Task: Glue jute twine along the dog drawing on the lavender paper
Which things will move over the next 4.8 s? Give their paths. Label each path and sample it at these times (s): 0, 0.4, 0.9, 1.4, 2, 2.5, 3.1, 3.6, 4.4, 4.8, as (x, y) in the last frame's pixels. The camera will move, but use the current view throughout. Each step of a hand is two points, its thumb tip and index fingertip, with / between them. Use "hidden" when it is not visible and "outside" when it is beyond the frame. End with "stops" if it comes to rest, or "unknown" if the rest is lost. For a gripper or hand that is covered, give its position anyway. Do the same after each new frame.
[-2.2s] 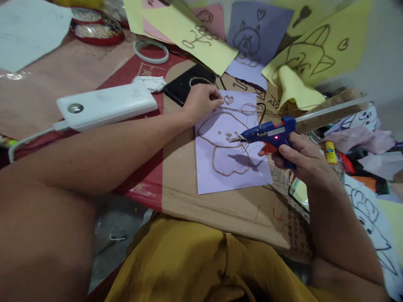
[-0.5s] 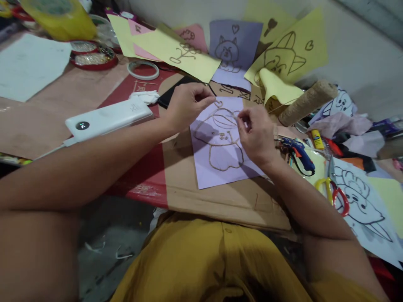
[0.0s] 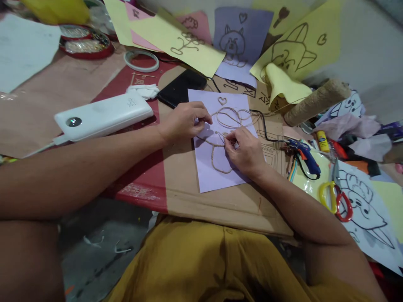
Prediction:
left hand: (201, 124)/(211, 126) (205, 130)/(212, 134) (208, 136)/(217, 140) (206, 134)/(216, 139) (201, 126)/(213, 128) (201, 123)/(214, 124) (202, 122)/(213, 121) (202, 122)/(213, 122) (204, 125)/(213, 127) (205, 126)/(213, 127)
right hand: (227, 139)/(227, 143) (224, 143)/(223, 148) (221, 145)/(221, 149) (220, 146)/(219, 148) (220, 144)/(217, 140) (217, 146)/(215, 141) (215, 147)/(215, 138) (217, 150)/(215, 146) stops

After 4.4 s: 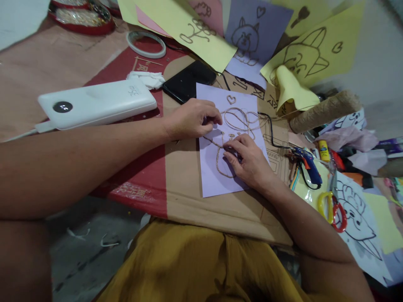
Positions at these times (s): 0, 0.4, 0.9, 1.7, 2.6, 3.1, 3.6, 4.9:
blue hot glue gun: (307, 162) (307, 162) (307, 162) (307, 162) (307, 162) (307, 159) (309, 153) (256, 149)
strand of jute twine: (232, 118) (232, 117) (234, 118) (235, 119) (244, 121) (243, 124) (242, 124) (239, 121)
left hand: (211, 124)/(220, 127) (212, 125)/(220, 127) (212, 124)/(220, 127) (214, 136)/(225, 145) (231, 141)/(227, 131) (234, 140)/(228, 137) (234, 138)/(229, 135) (232, 134)/(229, 134)
right hand: (226, 154)/(222, 150) (225, 154)/(221, 147) (223, 151)/(220, 140) (235, 150)/(231, 146) (284, 145)/(292, 131) unknown

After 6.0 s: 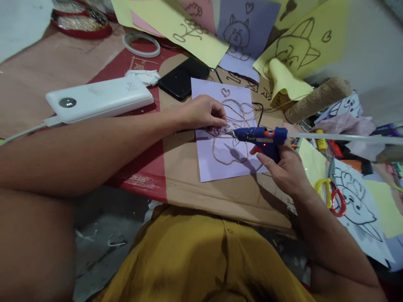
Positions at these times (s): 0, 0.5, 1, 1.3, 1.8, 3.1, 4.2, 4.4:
blue hot glue gun: (264, 138) (325, 145) (309, 146) stops
left hand: (228, 126)/(225, 127) (221, 118)/(219, 124) (209, 106)/(218, 110) stops
right hand: (257, 154)/(258, 148) (318, 147)/(322, 150) (318, 141)/(319, 146) (235, 147)/(234, 130) (219, 147)/(218, 137) (217, 144)/(217, 133) (221, 140)/(221, 117) (227, 145)/(227, 125)

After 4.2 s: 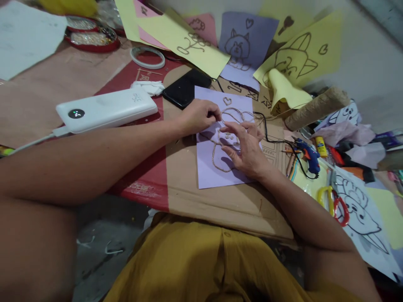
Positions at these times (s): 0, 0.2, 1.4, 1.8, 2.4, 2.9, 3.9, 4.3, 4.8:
scissors with yellow and red handles: (332, 197) (332, 197) (332, 195) (338, 206) (328, 209) (262, 170) (255, 167) (254, 168) (316, 181)
strand of jute twine: (230, 116) (231, 116) (242, 126) (239, 122) stops
left hand: (212, 119)/(221, 121) (212, 117)/(221, 119) (235, 141)/(231, 139) (230, 135)/(226, 135) (227, 138)/(225, 136) (229, 138)/(228, 137) (229, 138)/(229, 137) (228, 138)/(228, 136) (230, 134)/(228, 133)
right hand: (223, 148)/(223, 126) (229, 153)/(229, 133) (329, 202)/(334, 205) (329, 209)/(333, 202) (316, 216)/(324, 192) (267, 179)/(263, 163) (257, 174)/(255, 163) (257, 175)/(256, 163) (311, 192)/(316, 173)

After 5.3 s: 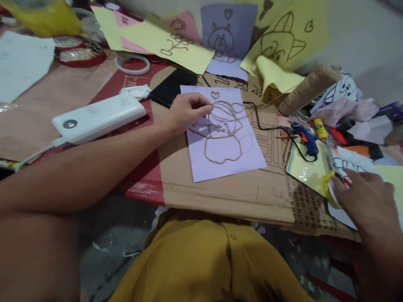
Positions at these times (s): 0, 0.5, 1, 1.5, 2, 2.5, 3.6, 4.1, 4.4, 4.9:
blue hot glue gun: (307, 138) (307, 138) (307, 138) (307, 138) (307, 138) (307, 138) (307, 138) (305, 135) (305, 134) (316, 132)
strand of jute twine: (222, 112) (220, 110) (222, 108) (221, 108) (219, 109) (219, 110) (220, 110) (222, 109) (221, 108) (217, 104)
left hand: (213, 109)/(212, 111) (211, 109)/(210, 110) (214, 101)/(210, 104) (215, 100)/(209, 105) (210, 106)/(210, 107) (210, 108)/(211, 109) (211, 110)/(211, 111) (215, 106)/(211, 109) (211, 102)/(207, 105) (207, 97)/(202, 101)
right hand: (329, 174)/(334, 169) (240, 154)/(230, 143) (300, 147)/(294, 141) (274, 146)/(266, 138) (217, 142)/(210, 135) (216, 147)/(211, 141) (226, 139)/(225, 132) (301, 142)/(312, 139) (302, 143)/(316, 138) (312, 139)/(321, 139)

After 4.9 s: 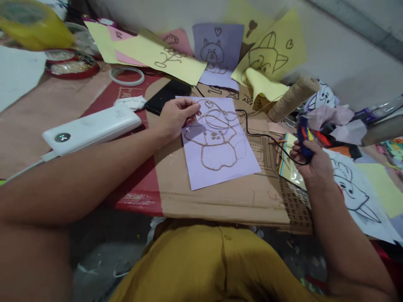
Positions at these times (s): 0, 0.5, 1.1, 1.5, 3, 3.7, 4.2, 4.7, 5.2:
blue hot glue gun: (304, 138) (329, 101) (267, 122) (271, 125) (253, 137) (239, 143) (234, 145) stops
strand of jute twine: (213, 113) (214, 113) (215, 117) (216, 116) (219, 117) stops
left hand: (203, 107)/(198, 111) (203, 108)/(199, 111) (204, 110)/(199, 113) (207, 111)/(202, 113) (212, 113)/(208, 116) stops
right hand: (301, 144)/(309, 143) (306, 122)/(320, 115) (264, 133)/(270, 121) (263, 137)/(263, 133) (248, 149)/(247, 146) (236, 155)/(233, 142) (234, 157)/(229, 142) stops

